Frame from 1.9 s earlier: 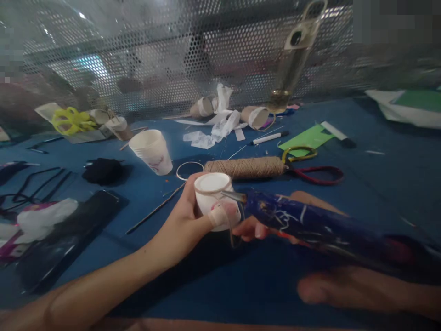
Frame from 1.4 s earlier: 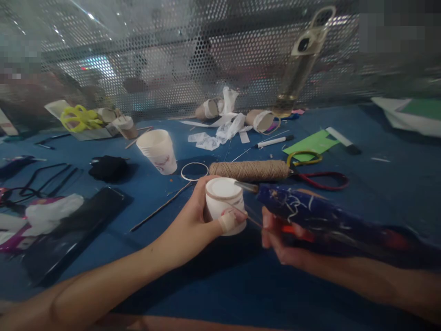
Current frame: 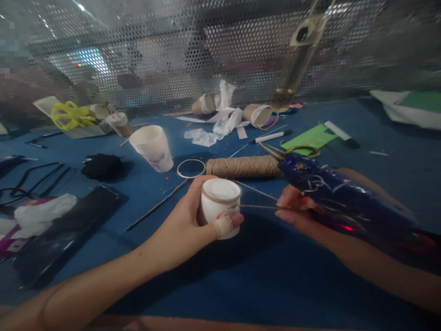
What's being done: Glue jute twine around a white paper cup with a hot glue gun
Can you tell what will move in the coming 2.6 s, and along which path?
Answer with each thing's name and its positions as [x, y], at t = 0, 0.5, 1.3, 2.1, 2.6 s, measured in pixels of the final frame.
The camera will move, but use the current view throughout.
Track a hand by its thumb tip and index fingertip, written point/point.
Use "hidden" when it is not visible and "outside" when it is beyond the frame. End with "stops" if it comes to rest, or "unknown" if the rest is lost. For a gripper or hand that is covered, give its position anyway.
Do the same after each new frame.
white paper cup with twine band: [221, 208] [221, 208] [230, 217] [237, 223] [241, 229]
blue hot glue gun: [348, 202] [340, 194] [327, 187] [328, 188] [323, 189]
strand of jute twine: [260, 207] [260, 209] [263, 212] [268, 216] [271, 219]
left hand: [243, 223]/[226, 191] [242, 220]/[224, 191] [253, 231]/[237, 198] [255, 249]/[246, 203] [261, 258]/[252, 210]
right hand: [272, 213]/[284, 202] [271, 212]/[278, 205] [271, 209]/[281, 215] [273, 208]/[285, 215] [273, 212]/[287, 218]

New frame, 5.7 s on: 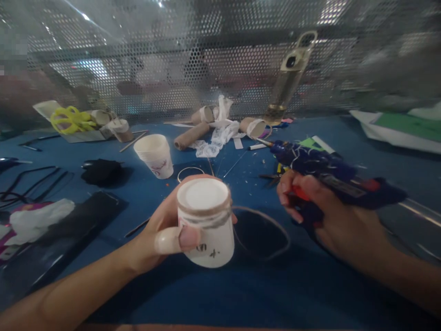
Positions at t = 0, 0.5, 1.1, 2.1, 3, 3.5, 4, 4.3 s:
white paper cup with twine band: [206, 223] [213, 212] [211, 196] [200, 188] [210, 204] [213, 206] stops
blue hot glue gun: [327, 177] [323, 204] [305, 196] [304, 190] [312, 222] [315, 230] [318, 238] [313, 236]
strand of jute twine: [283, 234] [275, 233] [254, 212] [230, 205] [248, 233] [245, 238] [248, 243] [249, 245]
left hand: [198, 230]/[216, 183] [216, 201]/[221, 188] [211, 182]/[223, 182] [205, 178]/[218, 177] [217, 208]/[224, 187] [221, 212]/[228, 187] [225, 216]/[227, 188] [223, 220]/[224, 191]
right hand: [293, 174]/[284, 194] [270, 210]/[286, 212] [265, 195]/[280, 206] [262, 198]/[268, 191] [281, 222]/[289, 220] unknown

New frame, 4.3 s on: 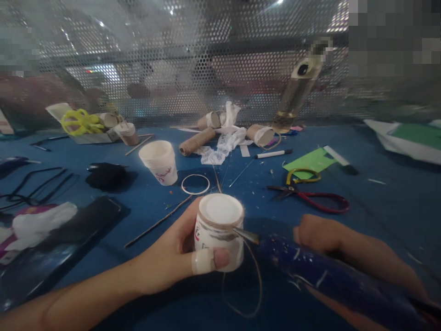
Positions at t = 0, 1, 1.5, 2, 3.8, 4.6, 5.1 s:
blue hot glue gun: [338, 279] [335, 276] [335, 276] [341, 291] [343, 290] hidden hidden
strand of jute twine: [261, 285] [260, 282] [257, 282] [260, 290] [237, 298] [251, 294] [250, 294]
left hand: [231, 251]/[232, 211] [222, 256]/[231, 216] [216, 255]/[228, 215] [226, 262]/[230, 218] [231, 253]/[231, 212] [240, 247]/[223, 206] [244, 245]/[222, 206]
right hand: [296, 243]/[321, 278] [298, 244]/[318, 274] [302, 238]/[318, 266] [293, 254]/[313, 285] [322, 244]/[331, 271] unknown

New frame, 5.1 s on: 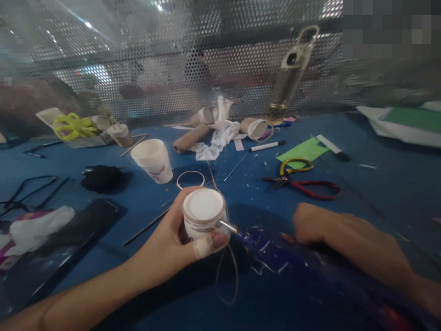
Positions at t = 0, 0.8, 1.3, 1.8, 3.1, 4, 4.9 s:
white paper cup with twine band: [206, 220] [207, 221] [209, 224] [204, 228] [210, 230] stops
blue hot glue gun: hidden [315, 274] [315, 276] [319, 272] [327, 273] [327, 271] [325, 276]
strand of jute twine: [237, 276] [232, 276] [227, 278] [206, 284] [196, 276] [191, 274] [189, 269]
left hand: [230, 231]/[212, 197] [223, 237]/[214, 198] [225, 240]/[217, 195] [207, 241]/[217, 195] [213, 237]/[222, 196] [208, 237]/[221, 195] [208, 232]/[222, 195]

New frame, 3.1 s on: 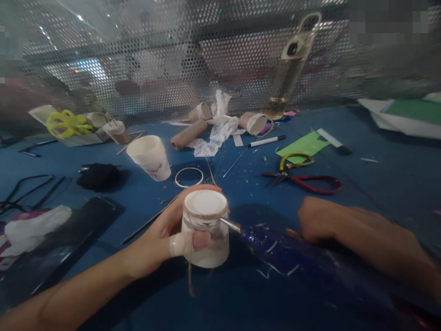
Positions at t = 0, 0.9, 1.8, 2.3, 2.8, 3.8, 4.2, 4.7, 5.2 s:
white paper cup with twine band: [205, 228] [203, 231] [205, 229] [203, 229] [201, 223] [199, 212] [202, 218] [205, 217] [208, 225]
blue hot glue gun: [327, 271] [327, 269] [326, 274] [325, 271] [328, 250] [305, 312] [330, 245] [315, 223] [298, 200]
strand of jute twine: [190, 277] [185, 275] [183, 270] [180, 270] [181, 268] [202, 327] [236, 238] [241, 227] [241, 220]
left hand: [208, 236]/[219, 193] [202, 237]/[218, 191] [203, 230]/[219, 192] [197, 232]/[217, 191] [198, 224]/[213, 187] [219, 233]/[200, 185] [222, 230]/[207, 190] [224, 227]/[208, 190] [230, 229]/[211, 192]
right hand: [300, 227]/[310, 250] [305, 226]/[307, 248] [297, 232]/[305, 246] [304, 230]/[307, 242] [308, 219]/[302, 233] [210, 329]/[214, 287] [248, 241]/[261, 229] [249, 231]/[262, 223] [244, 217]/[264, 233]

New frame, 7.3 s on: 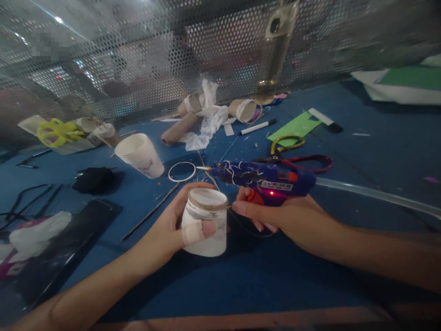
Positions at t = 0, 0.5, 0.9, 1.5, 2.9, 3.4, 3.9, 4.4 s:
white paper cup with twine band: [205, 222] [206, 224] [207, 226] [210, 221] [199, 207] [193, 207] [190, 216] [187, 217]
blue hot glue gun: [269, 180] [268, 181] [266, 184] [268, 182] [287, 210] [299, 240] [301, 188] [318, 218]
strand of jute twine: [229, 207] [231, 208] [231, 210] [233, 206] hidden [224, 194] [228, 223] [222, 222]
left hand: [217, 222]/[213, 189] [215, 225]/[214, 191] [217, 228]/[216, 192] [220, 218]/[220, 192] [211, 212]/[207, 182] [196, 205]/[206, 181] [196, 224]/[206, 190] [181, 228]/[206, 188]
right hand: [226, 210]/[243, 211] [227, 210]/[243, 213] [224, 214]/[238, 211] [223, 209]/[242, 210] [233, 214]/[250, 214] [247, 241]/[258, 240] [251, 195]/[266, 195] [260, 214]/[277, 223]

